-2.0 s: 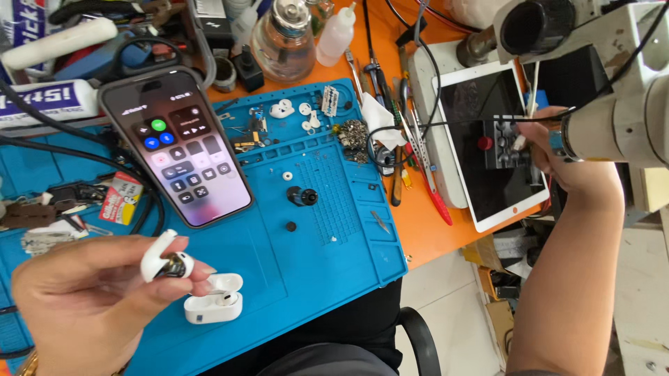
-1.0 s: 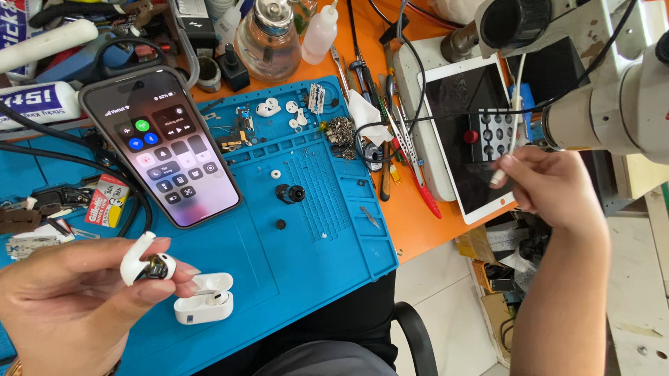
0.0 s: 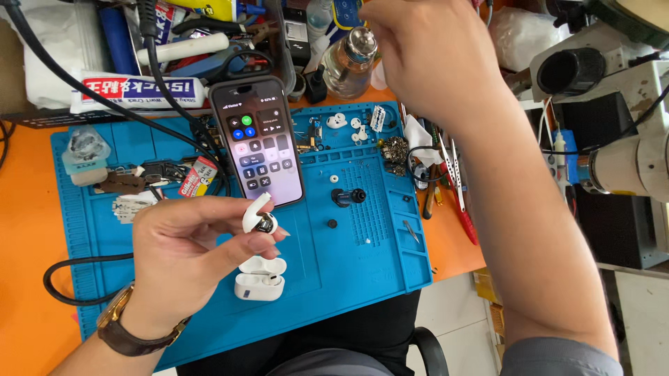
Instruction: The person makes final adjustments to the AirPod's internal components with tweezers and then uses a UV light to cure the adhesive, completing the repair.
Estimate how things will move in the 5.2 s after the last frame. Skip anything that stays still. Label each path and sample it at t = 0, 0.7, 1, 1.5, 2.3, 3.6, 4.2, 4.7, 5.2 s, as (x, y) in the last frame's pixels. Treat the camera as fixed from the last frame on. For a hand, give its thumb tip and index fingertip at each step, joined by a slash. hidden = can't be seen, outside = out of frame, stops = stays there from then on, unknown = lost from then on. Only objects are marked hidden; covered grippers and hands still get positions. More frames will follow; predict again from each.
opened white AirPod earbud: (259, 217) (265, 218) (267, 220) (265, 220) (253, 213) (246, 204) (243, 203) (244, 202) (223, 209)
blue and yellow UV lamp: (348, 13) (348, 13) (348, 13) (348, 13) (348, 13) (406, 17) (441, 73) (487, 186) (527, 223)
left hand: (269, 244)/(263, 206) (274, 248)/(269, 206) (277, 250)/(272, 206) (274, 245)/(269, 208) (263, 238)/(262, 202) (257, 229)/(254, 194) (252, 225)/(250, 199) (252, 226)/(250, 200) (236, 226)/(233, 200)
right hand: (392, 29)/(383, 36) (405, 15)/outside (470, 42)/(429, 31) (414, 24)/outside (367, 48)/(356, 14) (406, 39)/(415, 13) (440, 91)/(464, 52) (492, 202)/(517, 169) (525, 241)/(550, 214)

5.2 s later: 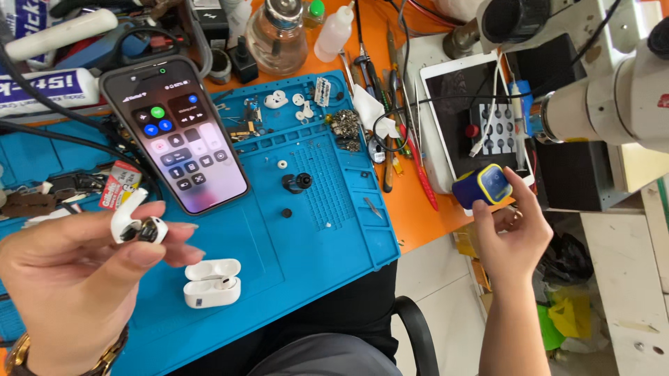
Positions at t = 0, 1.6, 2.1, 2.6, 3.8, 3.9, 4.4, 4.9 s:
white charging cable: (489, 115) (549, 157) (541, 128) (543, 140) (531, 130) (530, 129) (543, 114) (538, 111)
blue and yellow UV lamp: (482, 187) (497, 161) (489, 144) (488, 147) (474, 144) stops
right hand: (485, 204)/(506, 172) (495, 174)/(521, 142) (483, 160)/(516, 119) (520, 170)/(523, 126) (510, 139)/(508, 127) (509, 137)/(506, 124) (507, 132)/(503, 120) (501, 135)/(501, 120)

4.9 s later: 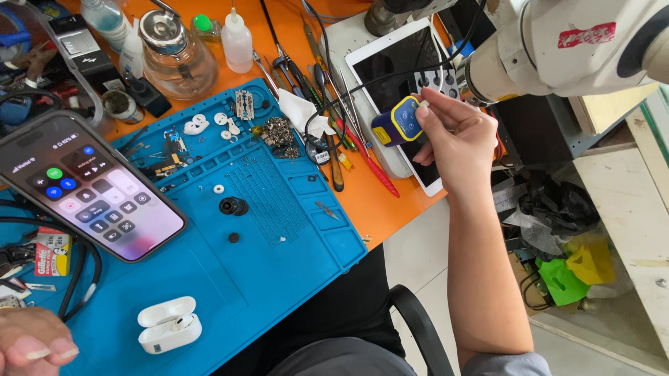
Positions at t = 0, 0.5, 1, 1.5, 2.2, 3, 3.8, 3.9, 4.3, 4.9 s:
opened white AirPod earbud: hidden outside outside outside outside (6, 313) (70, 303) (73, 303) (90, 306) (93, 303)
white charging cable: (438, 77) (430, 69) (428, 73) (430, 65) (432, 74) (431, 78) (426, 75) (429, 75) (424, 72) (419, 72)
blue and yellow UV lamp: (399, 122) (401, 122) (403, 119) (404, 119) (411, 122) (417, 117) (412, 119) (413, 121) (404, 123) (400, 122)
left hand: (4, 357)/(43, 342) (9, 348)/(48, 344) (2, 342)/(29, 331) (5, 343)/outside (16, 341)/(27, 292) (28, 341)/(19, 293) (84, 336)/(78, 289) (86, 334)/(81, 289) (116, 320)/(98, 283) (118, 313)/(100, 279)
right hand: (422, 108)/(423, 91) (382, 128)/(414, 87) (382, 125)/(408, 89) (381, 125)/(407, 83) (382, 127)/(404, 101) (390, 124)/(407, 97) (388, 126)/(405, 94) (387, 126)/(402, 101) (378, 126)/(398, 98) (387, 133)/(390, 122)

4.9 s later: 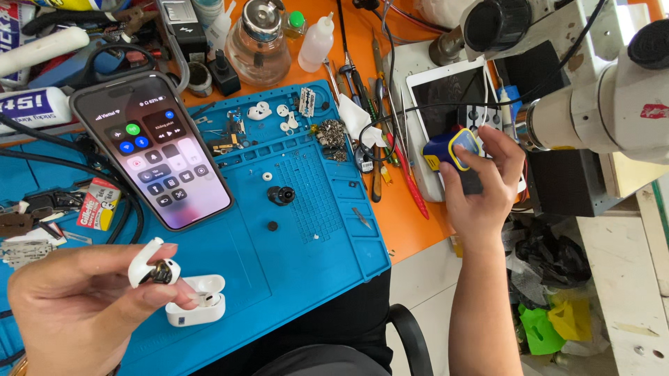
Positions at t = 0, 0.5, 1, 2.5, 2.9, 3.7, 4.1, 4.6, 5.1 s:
opened white AirPod earbud: (153, 267) (157, 257) (141, 267) (179, 255) (181, 256) (187, 262) (186, 263) (189, 266) (194, 270)
white charging cable: (485, 110) (478, 125) stops
metal tweezers: (399, 140) (399, 140) (407, 158) (407, 255) (402, 228) (397, 218) (398, 218) (396, 217) (418, 241)
left hand: (174, 282)/(162, 245) (174, 280)/(166, 240) (169, 285)/(153, 244) (189, 280)/(175, 239) (191, 275)/(178, 235) (204, 281)/(179, 242) (203, 283)/(179, 242) (203, 282)/(178, 245) (204, 282)/(187, 251)
right hand: (447, 159)/(455, 150) (449, 169)/(458, 147) (411, 179)/(405, 175) (337, 271)/(352, 237) (338, 223)/(364, 202) (332, 208)/(351, 195) (331, 207)/(349, 194) (329, 207)/(347, 193) (372, 254)/(388, 232)

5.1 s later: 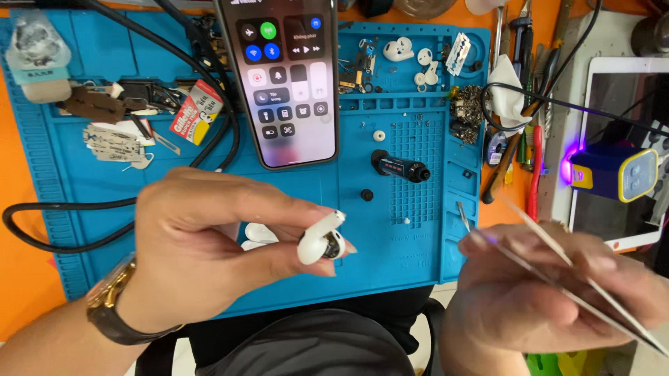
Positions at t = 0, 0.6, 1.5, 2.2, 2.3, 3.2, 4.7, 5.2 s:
opened white AirPod earbud: (320, 241) (329, 270) (324, 272) (323, 275) (324, 275) (324, 275) (326, 263) (325, 262)
metal tweezers: (580, 287) (414, 322) (408, 321) (408, 322) (412, 321) (555, 299) (492, 268) (515, 274)
left hand: (326, 259)/(319, 217) (328, 290)/(332, 246) (321, 288)/(328, 249) (325, 293)/(330, 252) (327, 295)/(328, 255) (329, 292)/(333, 253) (335, 279)/(335, 242) (328, 276)/(335, 242)
right hand: (547, 297)/(587, 279) (438, 365)/(459, 348) (432, 358)/(449, 349) (415, 360)/(453, 343) (413, 359)/(454, 338) (542, 302)/(592, 289) (458, 219)/(477, 218) (483, 244)/(508, 241)

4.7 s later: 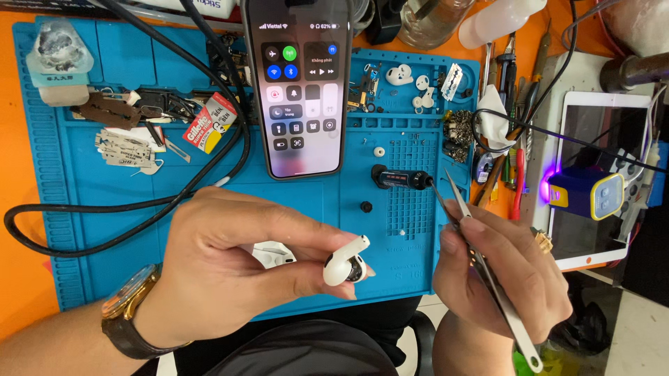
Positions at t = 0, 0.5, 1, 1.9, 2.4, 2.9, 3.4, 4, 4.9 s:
opened white AirPod earbud: (345, 264) (345, 263) (343, 293) (347, 311) (348, 313) (348, 312) (348, 311) (347, 294) (345, 295)
metal tweezers: (487, 274) (508, 279) (511, 306) (473, 330) (474, 331) (475, 333) (494, 338) (542, 254) (491, 274)
left hand: (352, 280)/(354, 245) (347, 276)/(354, 245) (337, 301)/(350, 267) (341, 313)/(357, 282) (341, 313)/(357, 284) (342, 312)/(355, 284) (339, 311)/(356, 282) (343, 293)/(355, 267) (339, 294)/(356, 264)
right hand: (456, 229)/(473, 228) (480, 252)/(500, 249) (521, 333)/(501, 290) (494, 349)/(483, 318) (503, 356)/(482, 324) (501, 359)/(484, 326) (535, 367)/(520, 330) (500, 224)/(503, 214) (453, 229)/(471, 230)

